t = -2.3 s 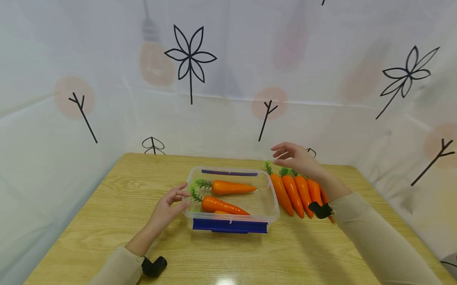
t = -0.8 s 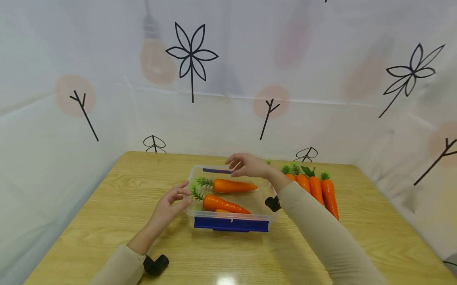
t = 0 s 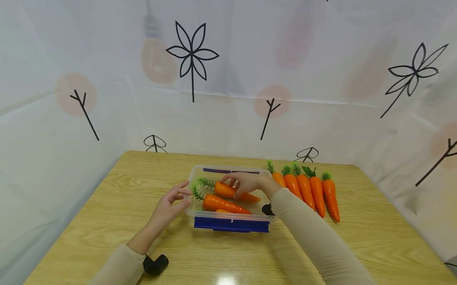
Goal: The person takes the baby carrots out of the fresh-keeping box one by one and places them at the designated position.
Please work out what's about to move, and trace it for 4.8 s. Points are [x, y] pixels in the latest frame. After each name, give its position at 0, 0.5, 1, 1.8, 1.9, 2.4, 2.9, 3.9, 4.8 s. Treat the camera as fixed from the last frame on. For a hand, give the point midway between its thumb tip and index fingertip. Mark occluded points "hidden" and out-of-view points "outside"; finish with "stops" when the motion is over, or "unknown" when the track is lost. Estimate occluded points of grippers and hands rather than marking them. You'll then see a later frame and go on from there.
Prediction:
orange toy carrot: [233, 193] [233, 195] [233, 186] [238, 174] [240, 173] [256, 168] [274, 166] [310, 172] [339, 183]
right hand: [233, 191] [233, 191] [233, 182] [240, 168] [244, 166] [263, 159] [282, 157] [320, 162] [350, 174]

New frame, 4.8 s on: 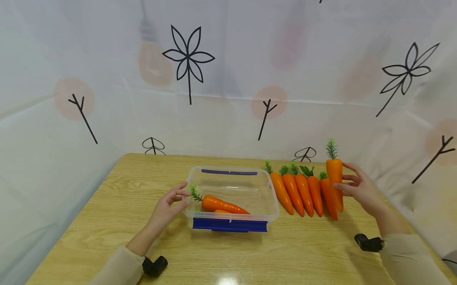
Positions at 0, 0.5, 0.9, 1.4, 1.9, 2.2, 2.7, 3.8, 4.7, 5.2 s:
orange toy carrot: [336, 182] [341, 191] [341, 194] [338, 198] stops
right hand: [346, 172] [351, 183] [351, 189] [348, 193] [352, 185] [353, 176] [336, 166] [293, 157] [261, 157] [243, 162]

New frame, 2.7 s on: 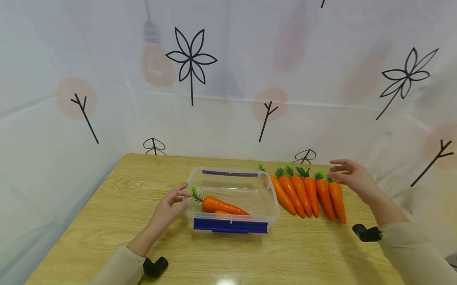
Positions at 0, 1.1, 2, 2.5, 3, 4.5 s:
orange toy carrot: [223, 207] [223, 207] [223, 207] [223, 207] [223, 207] [225, 194]
right hand: [336, 168] [294, 159] [262, 159] [244, 164] [230, 178] [226, 191]

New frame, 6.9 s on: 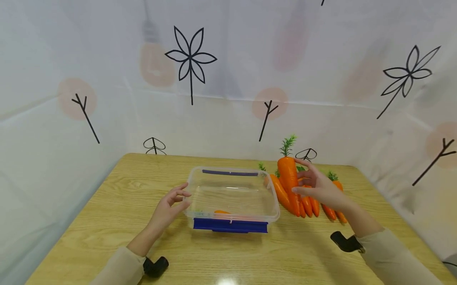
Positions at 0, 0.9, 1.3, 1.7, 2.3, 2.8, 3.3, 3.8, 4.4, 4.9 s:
orange toy carrot: [290, 183] [330, 189] [341, 192] [349, 194] [351, 203] [348, 201] [354, 203] stops
right hand: [300, 174] [341, 180] [352, 182] [361, 188] [362, 198] [359, 198] [364, 189] [351, 179] [339, 172] [322, 169]

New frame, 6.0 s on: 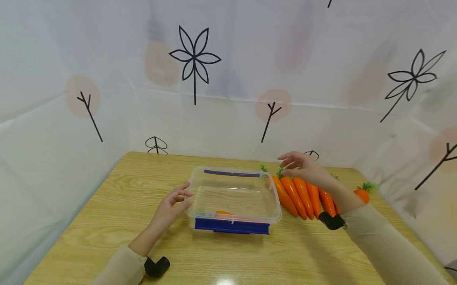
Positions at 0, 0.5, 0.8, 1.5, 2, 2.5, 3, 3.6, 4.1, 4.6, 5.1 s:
orange toy carrot: [226, 213] [226, 213] [226, 213] [226, 213] [225, 212] [238, 205] [234, 195] [234, 189] [240, 175] [261, 172] [284, 177]
right hand: [287, 167] [269, 167] [256, 167] [231, 181] [226, 206] [231, 196] [226, 194] [228, 185] [236, 165] [264, 157] [289, 161]

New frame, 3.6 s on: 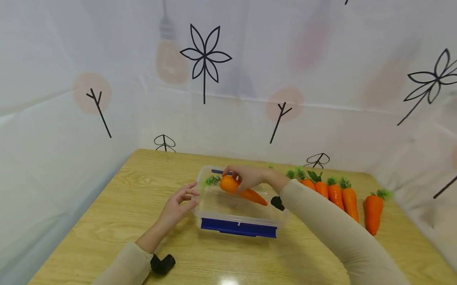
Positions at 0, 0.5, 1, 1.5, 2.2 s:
orange toy carrot: [241, 190] [248, 177] [270, 174] [294, 180] [334, 193]
right hand: [235, 186] [244, 166] [273, 158] [300, 164] [343, 177]

